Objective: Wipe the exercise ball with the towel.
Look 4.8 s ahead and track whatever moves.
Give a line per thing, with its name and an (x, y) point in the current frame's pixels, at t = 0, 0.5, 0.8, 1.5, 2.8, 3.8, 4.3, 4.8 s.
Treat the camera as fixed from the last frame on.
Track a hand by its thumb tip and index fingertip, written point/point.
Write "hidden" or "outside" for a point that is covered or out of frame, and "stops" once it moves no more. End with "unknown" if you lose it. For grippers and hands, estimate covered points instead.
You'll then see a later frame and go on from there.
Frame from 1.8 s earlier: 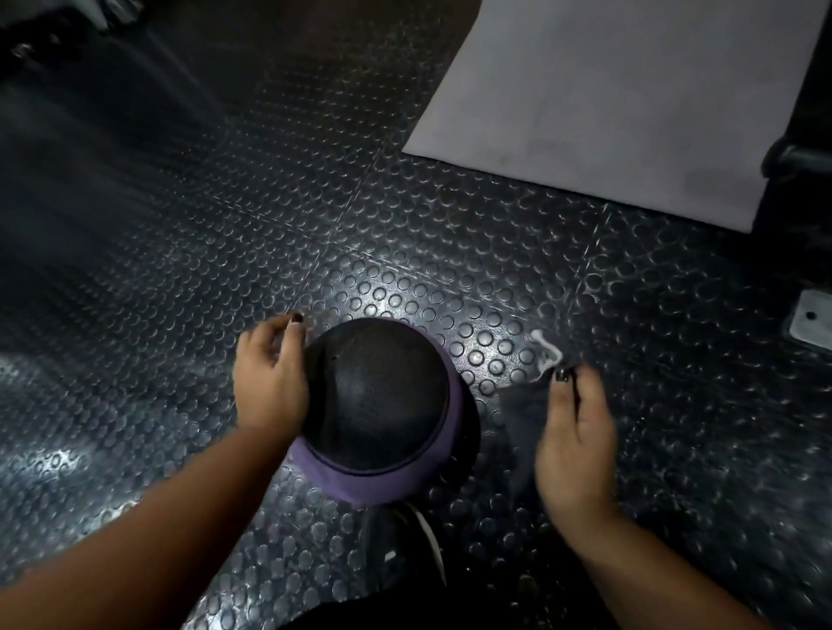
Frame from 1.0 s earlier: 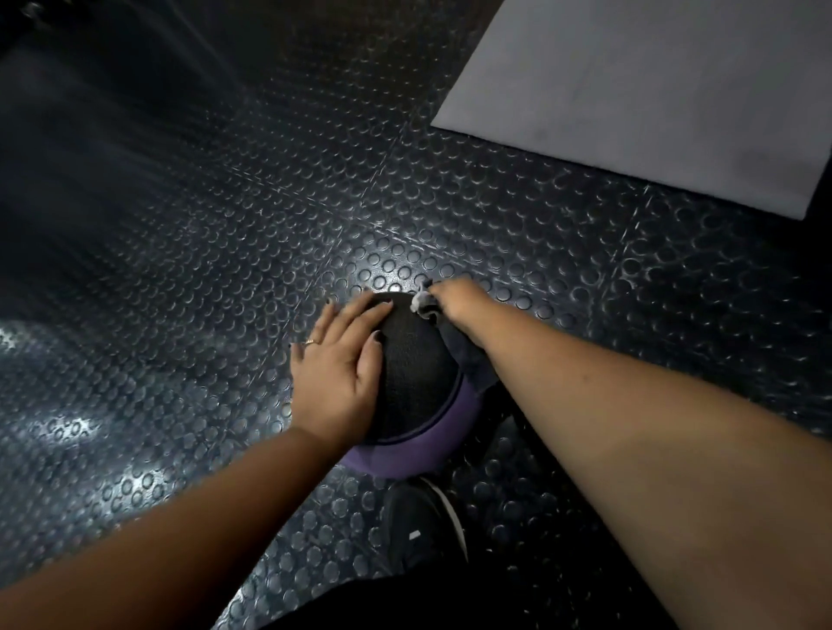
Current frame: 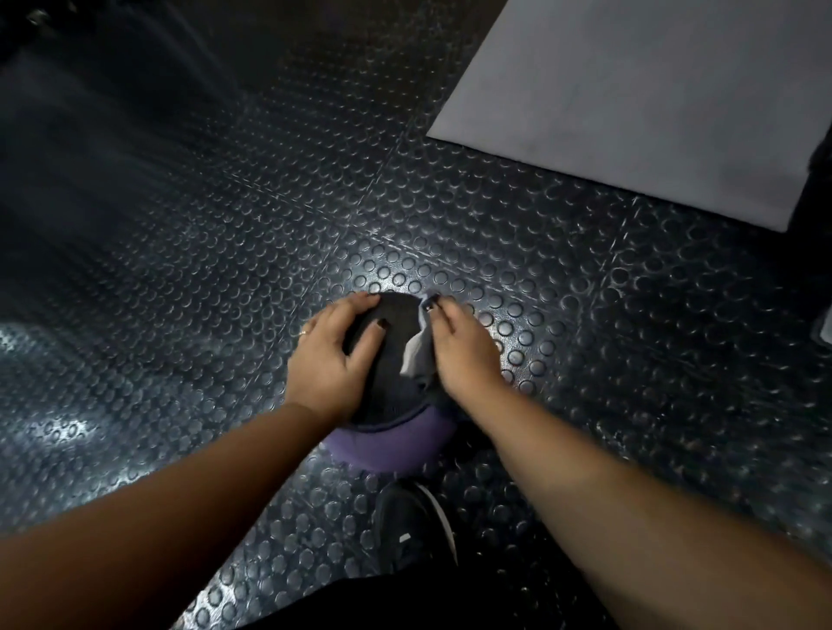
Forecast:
purple and black exercise ball: (386, 382) (378, 363) (369, 374) (377, 384) (391, 409) (391, 395) (370, 394) (354, 422)
dark gray towel: (425, 357) (506, 390) (370, 348) (406, 395) (396, 365) (435, 427) (371, 348) (361, 321)
left hand: (379, 323)/(378, 302) (298, 301)/(305, 302) (323, 309)/(321, 296) (338, 332)/(333, 313) (358, 353)/(359, 324) (332, 327)/(348, 309) (326, 321)/(326, 310) (324, 376)/(324, 347)
right hand: (435, 309)/(431, 301) (529, 356)/(529, 310) (365, 361)/(351, 315) (418, 376)/(411, 330) (394, 370)/(370, 330) (459, 428)/(418, 401) (362, 386)/(335, 346) (373, 325)/(367, 333)

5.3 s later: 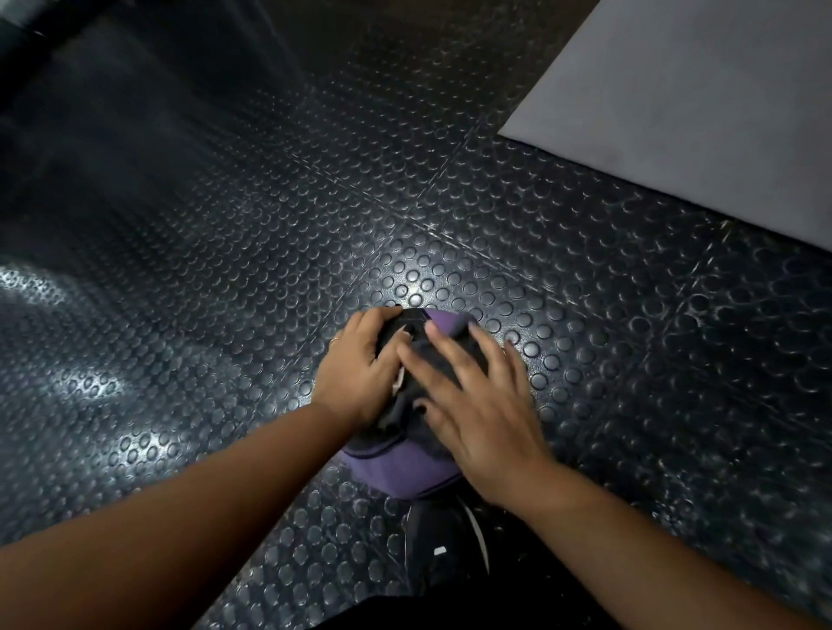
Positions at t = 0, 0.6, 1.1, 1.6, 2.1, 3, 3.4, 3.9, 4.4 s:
purple and black exercise ball: (413, 403) (437, 400) (433, 385) (426, 368) (427, 373) (388, 389) (388, 398) (515, 379) (534, 370)
dark gray towel: (429, 372) (433, 308) (436, 326) (445, 375) (484, 339) (510, 396) (475, 391) (606, 350) (596, 298)
left hand: (406, 329)/(406, 314) (424, 337)/(418, 305) (412, 323)/(403, 303) (373, 296)/(378, 298) (373, 323)/(362, 311) (304, 330)/(338, 335) (307, 351)/(348, 365) (421, 325)/(458, 355) (529, 341)/(501, 268)
right hand: (423, 397)/(405, 346) (441, 286)/(435, 294) (445, 295)/(451, 282) (420, 397)/(423, 339) (455, 281)/(448, 288) (527, 357)/(517, 350) (468, 346)/(452, 350) (611, 311)/(590, 298) (615, 287)/(596, 277)

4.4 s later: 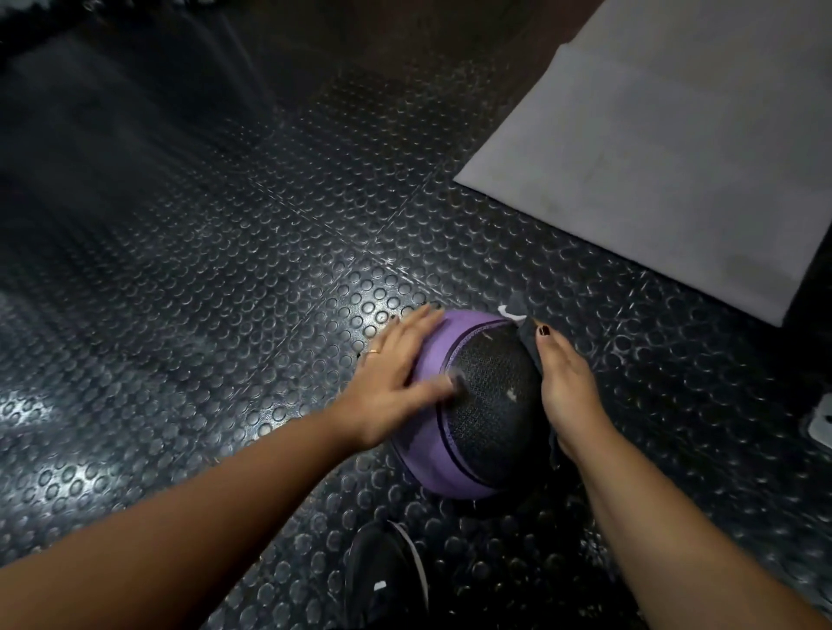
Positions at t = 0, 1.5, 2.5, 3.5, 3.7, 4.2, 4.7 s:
purple and black exercise ball: (469, 404) (469, 402) (452, 392) stops
dark gray towel: (526, 338) (469, 376) (434, 373) (599, 428) (499, 339) (524, 375) (473, 396)
left hand: (461, 378)/(441, 308) (467, 461)/(436, 315) (444, 444)/(391, 319) (433, 431)/(398, 281) (467, 440)/(467, 288) (437, 442)/(429, 303) (452, 456)/(443, 302)
right hand: (542, 330)/(528, 319) (466, 371)/(470, 329) (425, 320)/(411, 303) (620, 401)/(634, 358) (517, 374)/(514, 326) (541, 413)/(529, 360) (500, 417)/(474, 392)

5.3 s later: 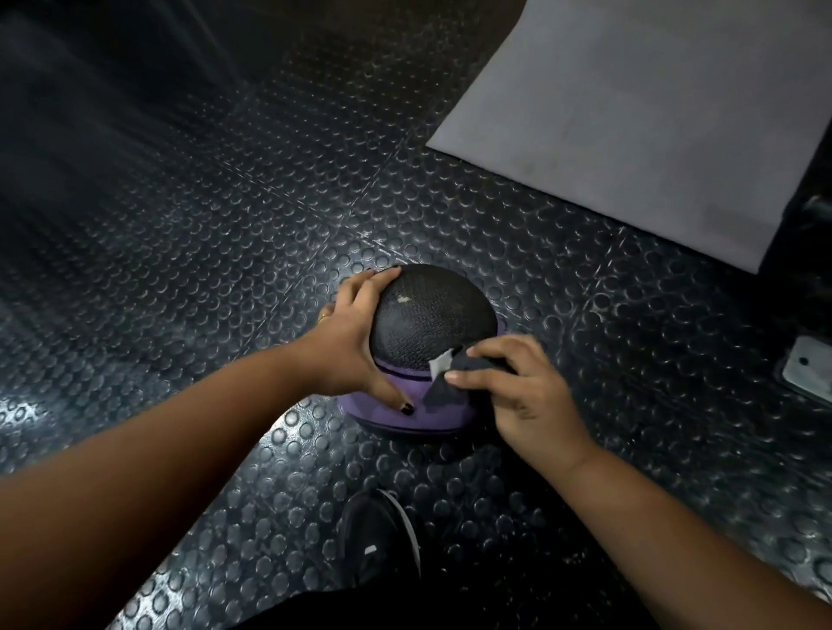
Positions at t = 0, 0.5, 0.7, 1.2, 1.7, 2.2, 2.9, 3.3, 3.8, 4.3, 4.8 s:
purple and black exercise ball: (417, 353) (421, 357) (421, 356) (417, 362) (421, 355) (427, 355) (429, 368) (401, 383) (397, 396) (396, 397) (383, 399)
dark gray towel: (458, 375) (476, 403) (467, 405) (467, 380) (474, 344) (478, 308) (544, 307) (389, 364) (549, 367) (404, 377) (425, 331)
left hand: (415, 417)/(403, 268) (431, 422)/(406, 275) (431, 423)/(401, 275) (442, 429)/(391, 288) (445, 408)/(386, 278) (455, 412)/(394, 278) (422, 459)/(410, 300) (426, 445)/(382, 306) (406, 476)/(387, 325) (417, 421)/(357, 306) (386, 428)/(355, 309)
right hand: (489, 374)/(457, 370) (492, 350)/(496, 324) (489, 348)/(487, 334) (490, 310)/(491, 306) (484, 302)/(497, 293) (495, 272)/(490, 263) (554, 258)/(543, 251) (413, 389)/(369, 355) (574, 333)/(547, 289) (442, 406)/(402, 371) (460, 360)/(425, 323)

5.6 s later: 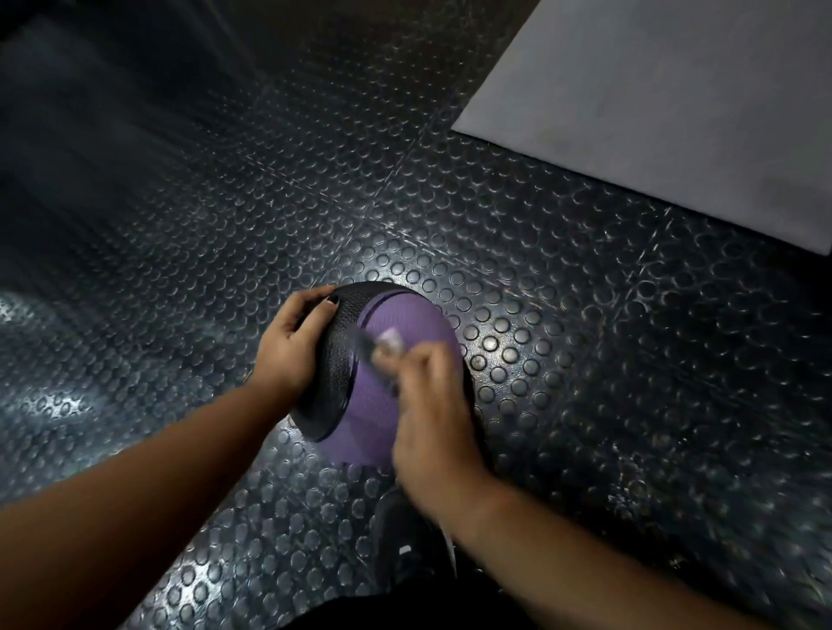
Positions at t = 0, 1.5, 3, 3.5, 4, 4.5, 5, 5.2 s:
purple and black exercise ball: (378, 373) (352, 363) (365, 369) (377, 371) (379, 380) (385, 368) (379, 369) (379, 363)
dark gray towel: (381, 357) (456, 342) (449, 361) (408, 337) (415, 323) (425, 368) (349, 294) (410, 351)
left hand: (332, 305)/(339, 291) (294, 298)/(307, 285) (310, 318)/(315, 296) (327, 310)/(336, 285) (343, 328)/(352, 301) (324, 316)/(336, 295) (326, 307)/(340, 296) (311, 305)/(325, 292)
right hand: (406, 392)/(379, 352) (472, 297)/(465, 290) (467, 335)/(462, 307) (412, 360)/(394, 318) (393, 273)/(383, 290) (404, 374)/(407, 326) (354, 262)/(362, 269) (356, 383)/(359, 328)

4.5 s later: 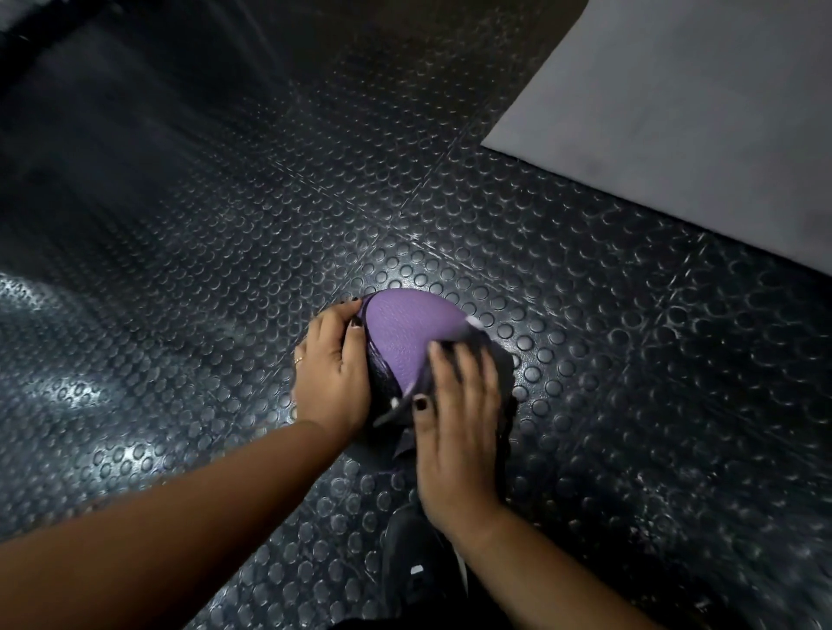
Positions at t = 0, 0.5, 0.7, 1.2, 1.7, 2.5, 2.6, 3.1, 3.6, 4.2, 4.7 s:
purple and black exercise ball: (410, 381) (403, 381) (403, 375) (417, 356) (408, 347) (416, 356) (411, 357) (411, 363) (408, 356) (416, 356) (419, 361)
dark gray towel: (452, 384) (375, 304) (438, 365) (450, 327) (435, 349) (460, 387) (476, 366) (462, 398) (444, 338) (406, 296) (444, 345)
left hand: (352, 325)/(364, 305) (355, 317)/(368, 306) (340, 313)/(353, 301) (408, 288)/(408, 259) (359, 282)/(361, 277) (425, 296)/(399, 280) (426, 302)/(398, 285) (395, 290)/(392, 260) (371, 267)/(374, 273) (410, 311)/(385, 265) (427, 377)/(384, 275)
right hand: (432, 389)/(436, 340) (383, 272)/(389, 280) (382, 395)/(388, 339) (420, 261)/(406, 248) (445, 292)/(437, 261) (494, 340)/(491, 325) (482, 289)/(469, 291) (490, 361)/(493, 322) (400, 377)/(391, 322) (401, 254)/(398, 249) (446, 323)/(441, 282)

